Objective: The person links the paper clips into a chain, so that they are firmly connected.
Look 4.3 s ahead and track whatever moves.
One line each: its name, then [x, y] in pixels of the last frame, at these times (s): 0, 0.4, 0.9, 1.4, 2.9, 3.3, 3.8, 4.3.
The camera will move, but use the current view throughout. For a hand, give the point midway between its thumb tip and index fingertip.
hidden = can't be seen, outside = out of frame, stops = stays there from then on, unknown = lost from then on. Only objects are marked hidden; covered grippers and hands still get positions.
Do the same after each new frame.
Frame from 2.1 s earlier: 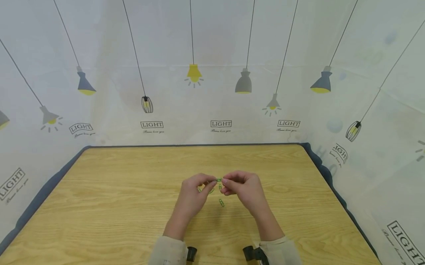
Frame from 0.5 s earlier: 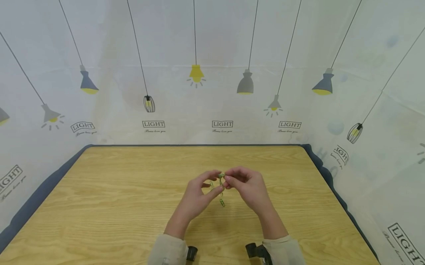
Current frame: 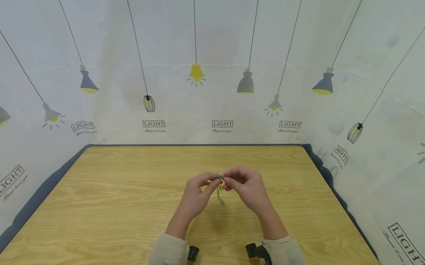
green paper clip chain: [219, 188] [217, 187] [216, 186] [211, 190] [211, 178] stops
green paper clip: [222, 203] [222, 203] [222, 203] [222, 203] [222, 200] [222, 200] [223, 200] [222, 186]
left hand: [222, 177] [221, 178] [219, 180] [217, 178] [213, 167] stops
right hand: [224, 176] [223, 177] [221, 178] [219, 178] [221, 198] [221, 198] [223, 197] [222, 182]

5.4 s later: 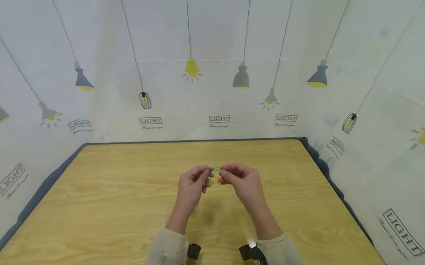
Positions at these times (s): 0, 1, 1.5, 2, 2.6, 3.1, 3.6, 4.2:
green paper clip chain: [211, 175] [210, 176] [210, 176] [209, 175] [212, 179] [209, 181] [206, 182] [203, 184]

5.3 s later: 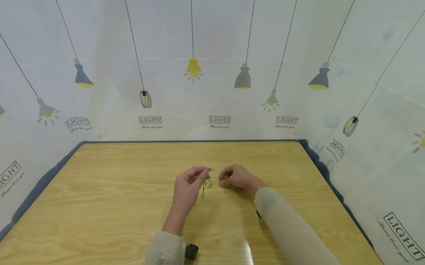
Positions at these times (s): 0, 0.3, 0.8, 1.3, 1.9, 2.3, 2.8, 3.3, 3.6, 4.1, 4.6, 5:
green paper clip chain: [204, 185] [205, 185] [204, 185] [204, 184] [206, 175] [205, 174] [206, 175] [206, 176] [203, 183] [205, 183] stops
green paper clip: [220, 183] [221, 183] [221, 182] [227, 161] [214, 167] [212, 167] [213, 169] [212, 169] [213, 169] [215, 165] [212, 165] [211, 167]
right hand: [220, 179] [221, 180] [223, 182] [227, 160] [218, 166] [215, 168] [217, 168] [216, 169] [216, 169] [218, 166] [216, 167] [214, 167]

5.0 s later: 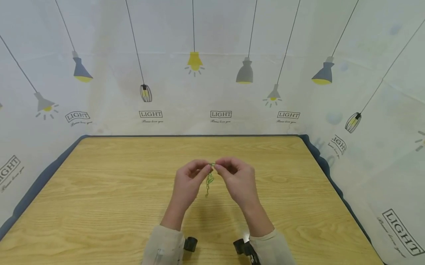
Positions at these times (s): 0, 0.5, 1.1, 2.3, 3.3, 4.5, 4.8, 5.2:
green paper clip: [212, 180] [212, 180] [212, 180] [211, 181] [220, 172] [229, 171] [229, 172] [226, 168]
left hand: [212, 164] [208, 164] [205, 164] [203, 164] [203, 164] [206, 168] stops
right hand: [216, 164] [216, 152] [213, 161] [213, 176] [220, 168] [226, 166] [228, 168] [225, 165]

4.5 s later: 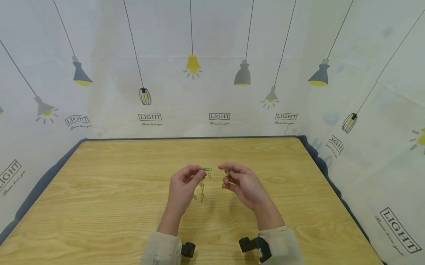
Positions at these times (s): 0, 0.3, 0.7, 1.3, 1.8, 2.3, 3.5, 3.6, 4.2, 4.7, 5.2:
green paper clip chain: [203, 186] [203, 186] [202, 186] [201, 186] [203, 186] [206, 187] [205, 186] [204, 186] [215, 183] [206, 186] [203, 188]
green paper clip: [227, 172] [227, 172] [224, 169] [223, 168] [221, 168] [211, 169] [217, 169] [219, 168] [216, 167] [213, 168] [210, 168]
right hand: [225, 167] [227, 169] [223, 166] [223, 164] [222, 164] [216, 165] [220, 166] [222, 165] [218, 166] stops

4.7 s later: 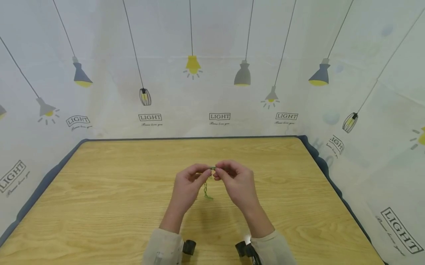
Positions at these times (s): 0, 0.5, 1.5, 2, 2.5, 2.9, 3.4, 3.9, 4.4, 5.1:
green paper clip: [210, 176] [210, 176] [210, 176] [210, 176] [211, 177] [212, 178] [213, 177] [219, 153] [221, 166] [217, 168]
right hand: [216, 167] [215, 164] [213, 166] [211, 172] [210, 174] [213, 176] [213, 176] [216, 152] [221, 162] [219, 165]

